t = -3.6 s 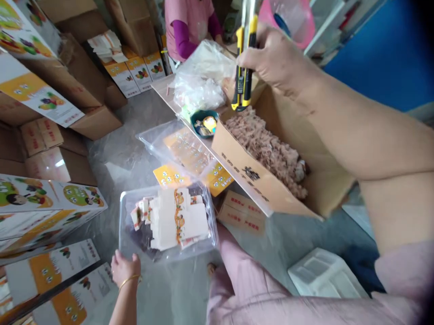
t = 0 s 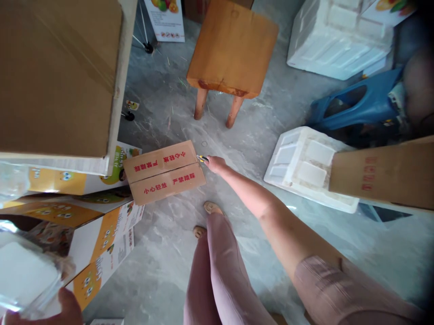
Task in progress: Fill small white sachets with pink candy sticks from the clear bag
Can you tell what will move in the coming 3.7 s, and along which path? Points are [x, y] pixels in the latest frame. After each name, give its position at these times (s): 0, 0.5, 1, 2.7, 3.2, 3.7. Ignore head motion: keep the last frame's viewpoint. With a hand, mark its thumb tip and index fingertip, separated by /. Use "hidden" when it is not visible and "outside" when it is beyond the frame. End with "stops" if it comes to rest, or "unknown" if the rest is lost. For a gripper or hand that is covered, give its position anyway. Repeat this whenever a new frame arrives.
yellow and black utility knife: [203, 160] [207, 172] [180, 176] [164, 151] [183, 153] [193, 182]
brown cardboard box with red lettering: [164, 172] [164, 172] [165, 172] [168, 177] [171, 179] [172, 187]
right hand: [204, 162]/[206, 162] [209, 176]/[212, 175] [181, 178]/[183, 174] [171, 158]/[173, 151] [187, 160]/[188, 155] [190, 191]/[193, 187]

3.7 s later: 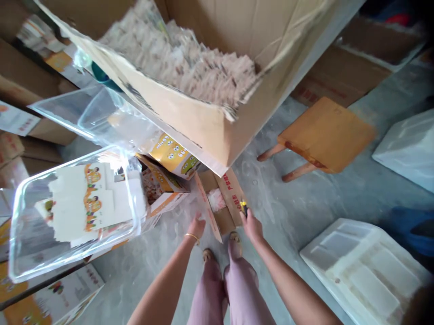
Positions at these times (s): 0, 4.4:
brown cardboard box with red lettering: [220, 200] [414, 97]
left hand: [204, 220]/[202, 212] [384, 73]/[368, 79]
right hand: [239, 213]/[241, 212] outside

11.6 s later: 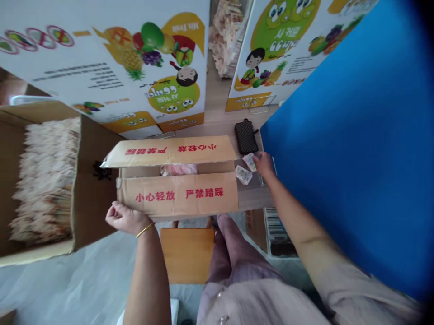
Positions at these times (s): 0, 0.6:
brown cardboard box with red lettering: [176, 176] [176, 189]
small white sachet: [251, 162] [249, 174]
left hand: [115, 205]/[115, 208] [110, 229]/[95, 211]
right hand: [254, 154]/[254, 153] [192, 206]/[195, 204]

